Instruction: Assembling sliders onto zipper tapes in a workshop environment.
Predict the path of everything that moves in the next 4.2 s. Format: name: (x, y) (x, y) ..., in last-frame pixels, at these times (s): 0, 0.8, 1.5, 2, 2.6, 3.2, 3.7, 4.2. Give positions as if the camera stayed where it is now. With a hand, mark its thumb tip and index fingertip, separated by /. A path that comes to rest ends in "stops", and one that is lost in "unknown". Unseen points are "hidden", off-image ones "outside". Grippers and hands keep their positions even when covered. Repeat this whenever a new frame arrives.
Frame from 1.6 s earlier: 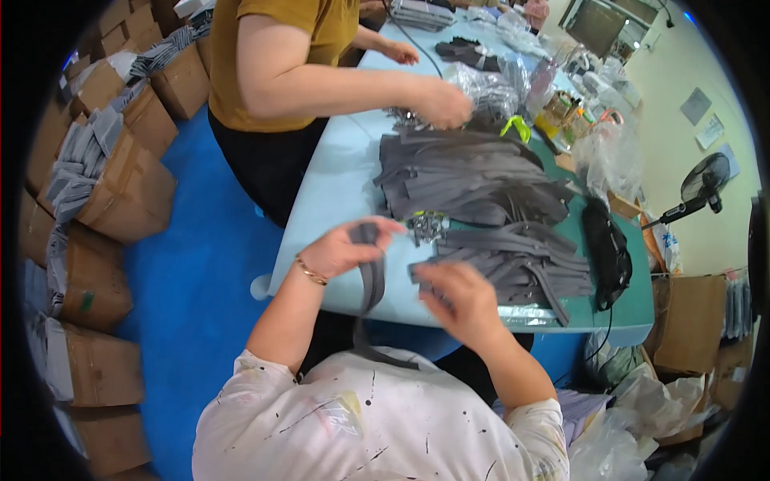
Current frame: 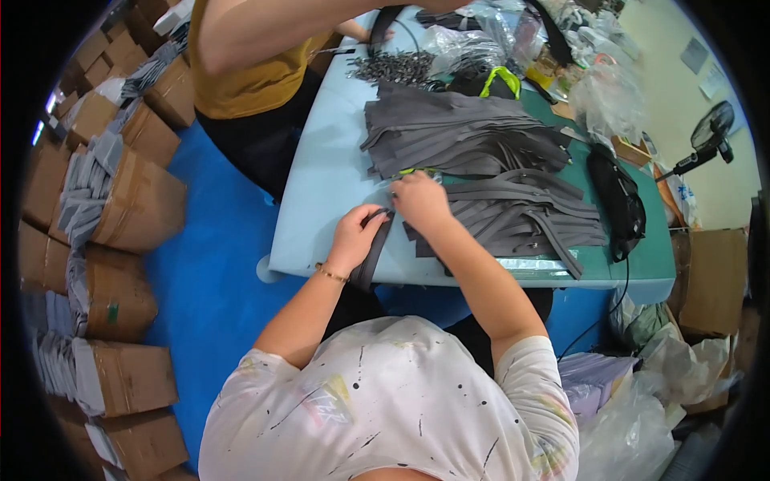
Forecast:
gray zipper tape: (368, 256) (374, 249) (376, 251) (376, 245) (387, 239) (391, 249) stops
left hand: (380, 216)/(383, 213) (385, 206)/(388, 201) (389, 209)/(396, 207) (379, 192)/(382, 179) (385, 195)/(390, 182) (390, 208)/(398, 199) (384, 212)/(393, 202) (389, 218)/(398, 209)
right hand: (396, 199)/(398, 190) (401, 201)/(398, 189) (407, 203)/(396, 197) (395, 202)/(401, 189) (400, 194)/(400, 199) (401, 211)/(405, 215) (401, 216)/(401, 219) (400, 219)/(402, 222)

